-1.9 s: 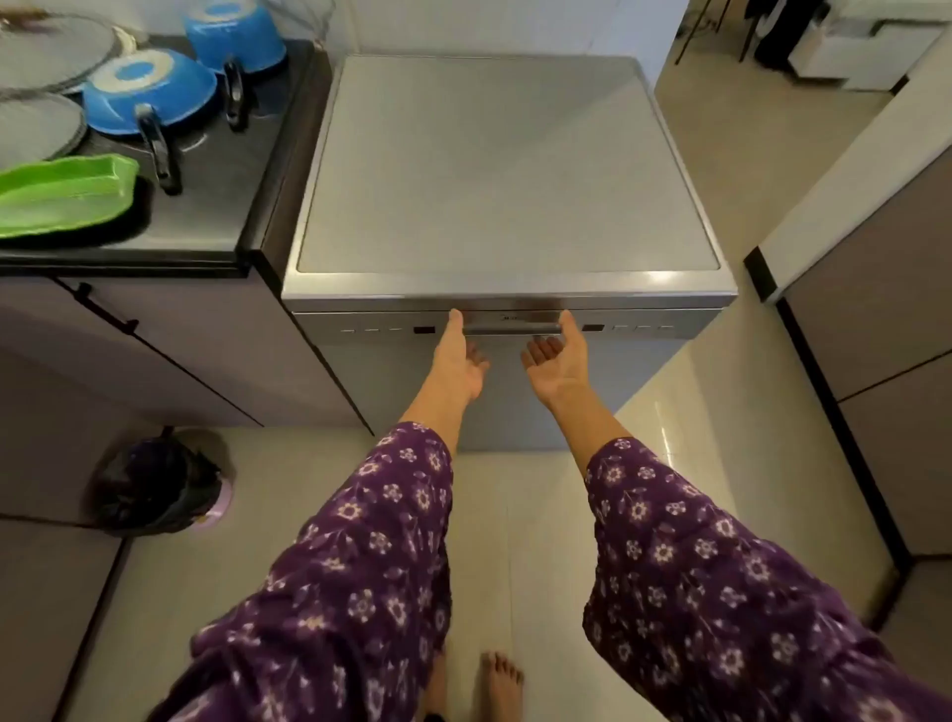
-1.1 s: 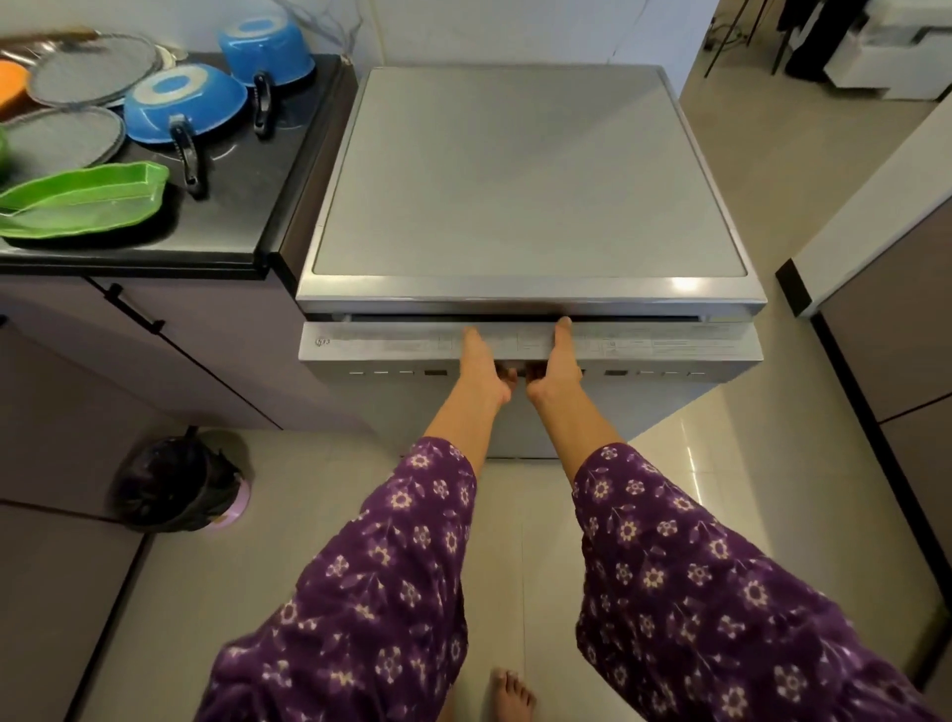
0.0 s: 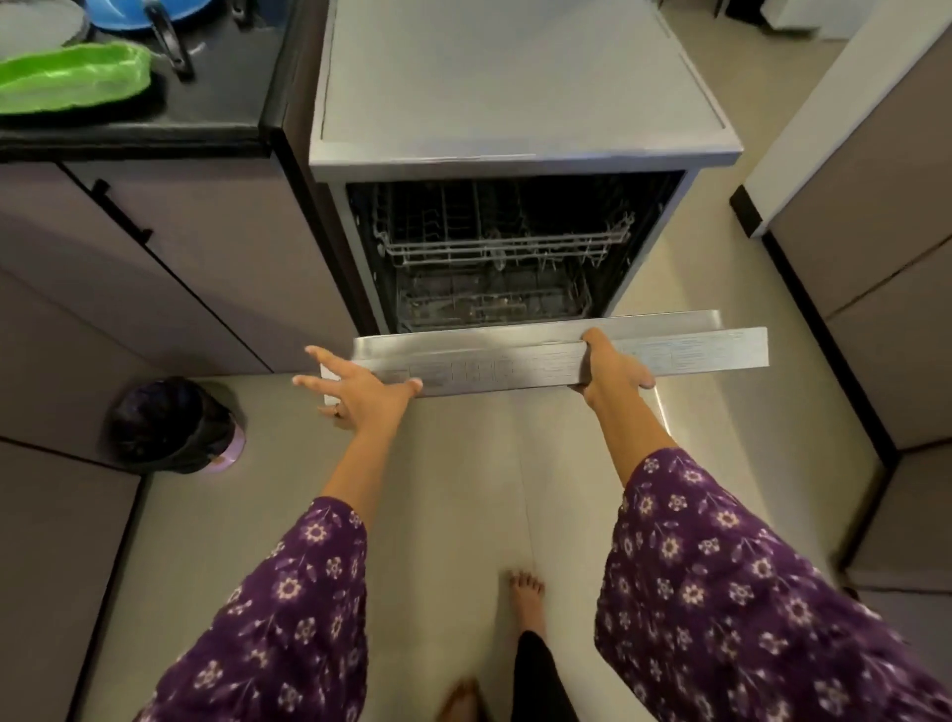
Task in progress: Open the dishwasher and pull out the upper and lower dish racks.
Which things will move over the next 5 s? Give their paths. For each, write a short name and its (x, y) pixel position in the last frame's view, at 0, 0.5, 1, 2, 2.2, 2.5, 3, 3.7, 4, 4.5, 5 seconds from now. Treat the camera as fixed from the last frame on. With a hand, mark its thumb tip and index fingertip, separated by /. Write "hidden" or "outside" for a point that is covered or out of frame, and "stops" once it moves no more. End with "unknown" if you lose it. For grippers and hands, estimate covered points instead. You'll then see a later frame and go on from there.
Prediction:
stainless steel dishwasher door: (535, 351) (522, 419) (514, 453) (509, 451) (509, 454) (510, 486) stops
lower wire dish rack: (488, 295) (488, 295) (488, 295) (488, 295) (488, 295) (488, 295) (488, 295) (490, 303) (492, 315) (496, 349) (504, 399)
left hand: (420, 382)/(312, 352) (425, 505)/(444, 445) (479, 610)/(458, 550) (475, 643)/(462, 591) (475, 637)/(461, 588) (473, 555)/(462, 512) (466, 393)/(462, 351) (457, 369)/(454, 335) (459, 388)/(455, 355) (458, 452)/(456, 420) (462, 515)/(462, 481)
right hand: (580, 326)/(629, 365) (589, 458)/(628, 429) (581, 564)/(586, 526) (560, 613)/(558, 572) (560, 608)/(557, 570) (540, 534)/(542, 497) (512, 361)/(516, 325) (515, 333)/(509, 321) (518, 348)/(509, 339) (526, 424)/(518, 418) (540, 484)/(530, 476)

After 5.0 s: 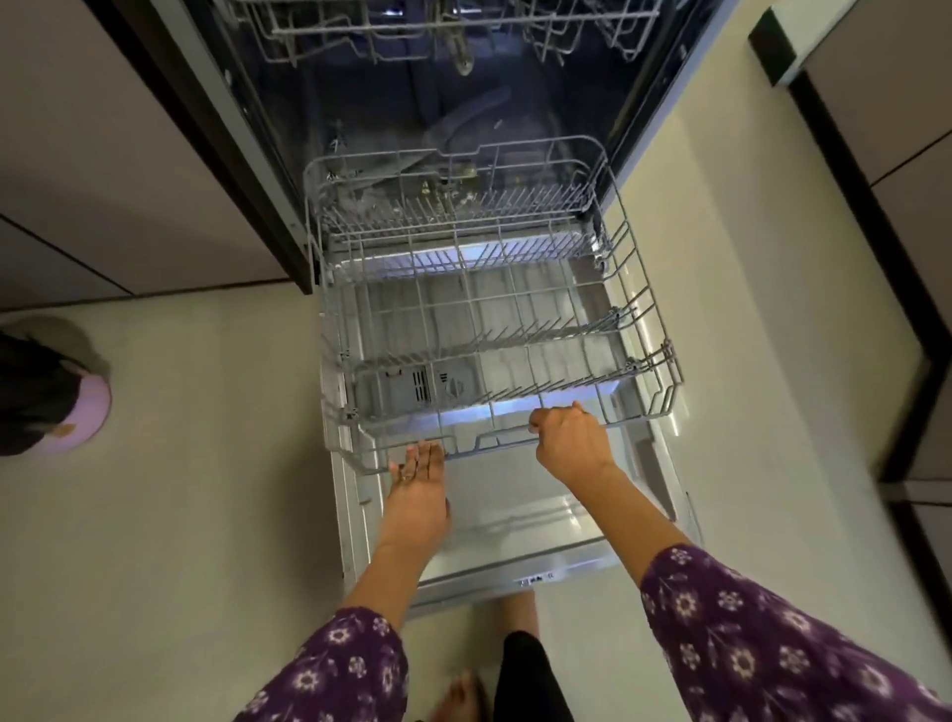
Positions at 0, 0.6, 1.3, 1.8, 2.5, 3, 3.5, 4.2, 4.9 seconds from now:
lower wire dish rack: (483, 305) (492, 348) (493, 410) stops
upper wire dish rack: (454, 22) (454, 22) (454, 22) outside (482, 63) (514, 173) (527, 221) (474, 139) (474, 139)
left hand: (435, 488)/(430, 435) (444, 550)/(441, 491) (395, 52)/outside (304, 6)/outside (335, 323)/(365, 296) (364, 537)/(395, 501) (398, 628)/(423, 543) (307, 459)/(303, 314) unknown
right hand: (554, 429)/(535, 418) (566, 486)/(549, 476) (538, 28)/outside (549, 6)/(545, 5) (625, 231)/(607, 223) (685, 398)/(649, 375) (727, 468)/(672, 418) (721, 391)/(648, 313) unknown

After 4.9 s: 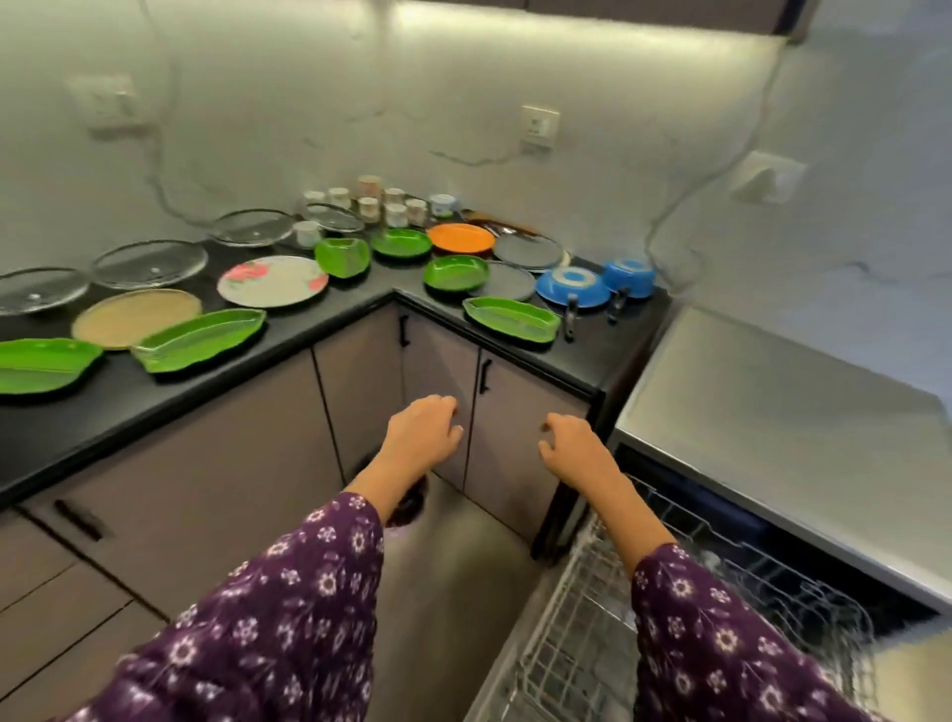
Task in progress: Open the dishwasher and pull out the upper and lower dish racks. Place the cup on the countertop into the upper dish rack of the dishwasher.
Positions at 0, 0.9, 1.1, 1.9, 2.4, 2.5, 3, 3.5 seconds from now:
small white patterned cup: (306, 234) (306, 234) (306, 234) (311, 223) (311, 221) (312, 219) (356, 194) (488, 266)
left hand: (459, 421)/(453, 407) (309, 259)/(310, 254) (318, 242)/(313, 234) (324, 228)/(302, 217) (321, 227)/(300, 219) (321, 225)/(300, 216) (367, 203)/(354, 191) (488, 273)/(499, 258)
right hand: (544, 437)/(547, 429) (378, 266)/(384, 265) (388, 247)/(392, 245) (372, 237)/(376, 239) (359, 233)/(362, 233) (359, 232)/(362, 232) (389, 219)/(387, 226) (511, 275)/(491, 282)

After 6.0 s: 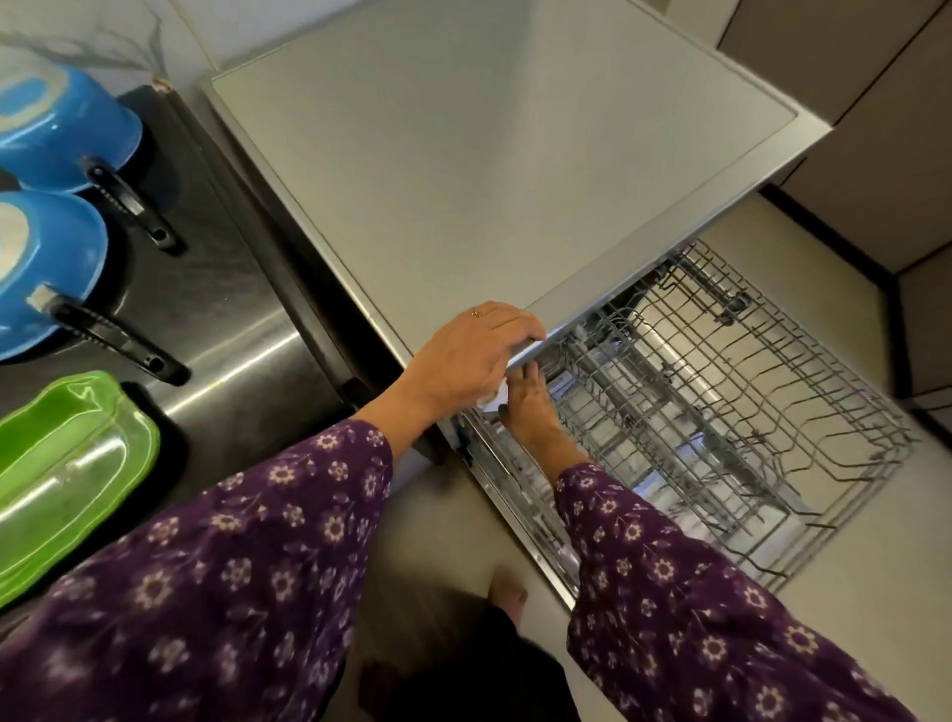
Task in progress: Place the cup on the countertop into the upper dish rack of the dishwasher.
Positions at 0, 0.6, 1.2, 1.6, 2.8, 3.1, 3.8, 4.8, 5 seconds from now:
small white patterned cup: outside outside outside outside outside outside outside (537, 419) (520, 416)
left hand: (508, 345)/(536, 336) (29, 526)/(75, 481) outside outside outside outside outside (472, 386)/(487, 333) (450, 381)/(483, 331)
right hand: (509, 395)/(514, 365) (228, 549)/(242, 529) outside outside outside outside outside (533, 447)/(535, 390) (527, 439)/(522, 380)

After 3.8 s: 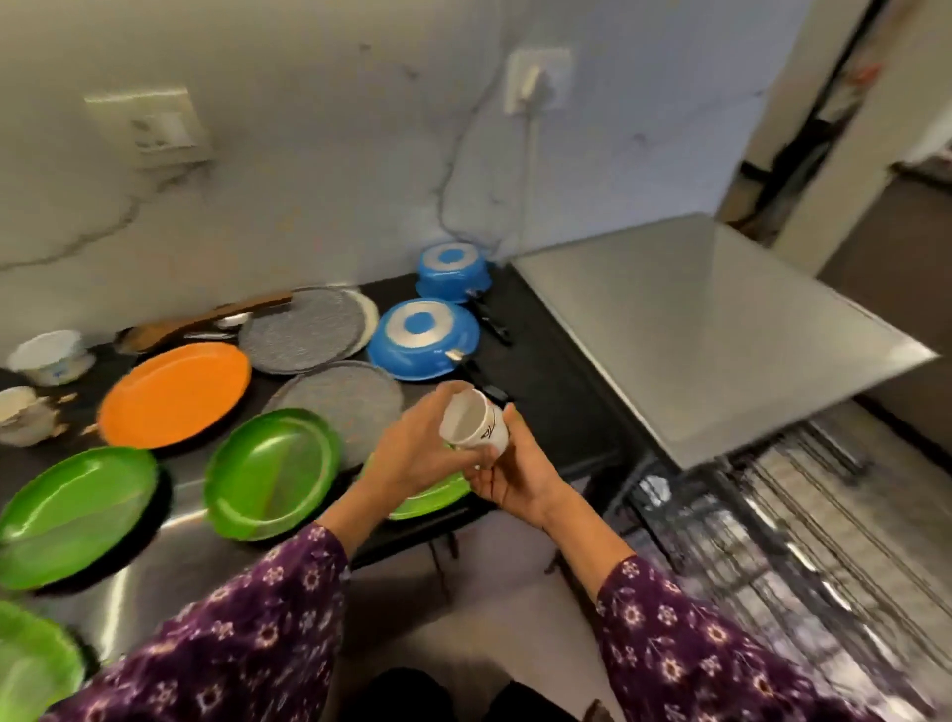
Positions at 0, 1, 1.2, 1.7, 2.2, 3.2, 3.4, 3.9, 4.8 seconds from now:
small white patterned cup: (473, 424) (716, 510) (694, 509) (677, 517) (678, 517) hidden hidden hidden hidden
small white floral cup: (22, 417) (22, 417) (22, 417) (22, 417) (22, 417) (22, 417) (22, 417) (22, 417) (2, 383)
left hand: (498, 453)/(473, 389) (707, 456)/(716, 427) (687, 452)/(710, 426) (681, 457)/(714, 425) (684, 455)/(713, 425) (237, 523)/(224, 486) (84, 545)/(64, 509) outside (29, 388)/outside
right hand: (504, 403)/(455, 427) (716, 528)/(714, 488) (702, 527)/(695, 482) (688, 539)/(674, 491) (694, 533)/(697, 492) (320, 546)/(319, 551) (197, 577)/(199, 562) (153, 579)/(146, 535) (157, 570)/(152, 536)

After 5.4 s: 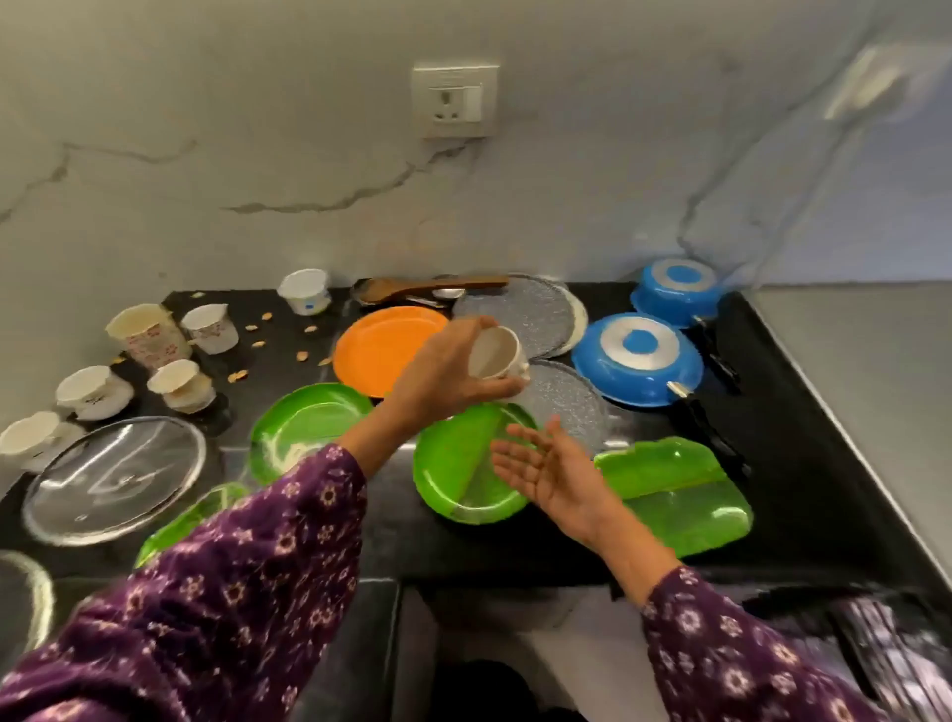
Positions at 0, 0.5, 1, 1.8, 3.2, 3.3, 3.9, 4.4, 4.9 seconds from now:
small white floral cup: (497, 356) outside outside outside hidden hidden hidden hidden hidden
small cream cup: (181, 386) (181, 386) (181, 386) (181, 386) (181, 386) (181, 386) (181, 386) (185, 382) (225, 346)
left hand: (521, 384)/(494, 327) outside outside outside (440, 470)/(429, 438) (356, 470)/(345, 437) (190, 405)/(155, 385) (202, 382)/(164, 368) (248, 352)/(206, 322)
right hand: (544, 416)/(506, 433) outside/(930, 594) outside outside/(938, 690) (484, 604)/(472, 578) (418, 572)/(412, 544) (349, 512)/(333, 491) (355, 520)/(336, 498) (350, 525)/(340, 503)

